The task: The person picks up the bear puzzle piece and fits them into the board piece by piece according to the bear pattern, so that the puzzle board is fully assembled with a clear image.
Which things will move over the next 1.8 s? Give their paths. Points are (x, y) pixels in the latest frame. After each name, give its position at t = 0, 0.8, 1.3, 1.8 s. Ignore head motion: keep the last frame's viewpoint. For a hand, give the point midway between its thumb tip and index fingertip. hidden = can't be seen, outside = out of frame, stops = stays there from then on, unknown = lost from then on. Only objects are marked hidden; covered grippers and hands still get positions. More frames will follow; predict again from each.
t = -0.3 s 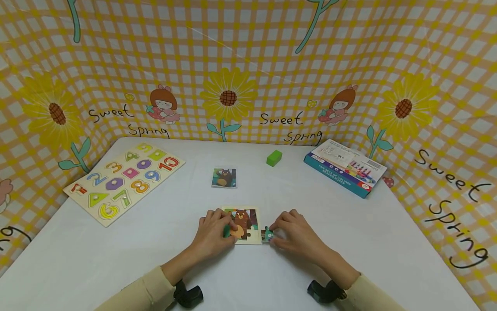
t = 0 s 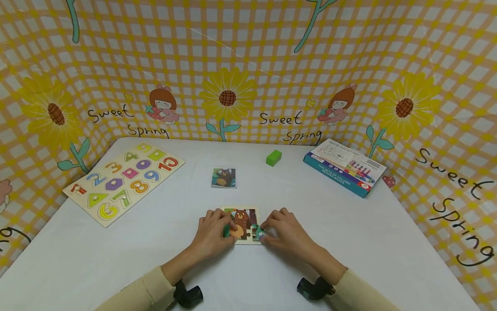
left hand: (248, 233) (249, 233) (260, 233) unknown

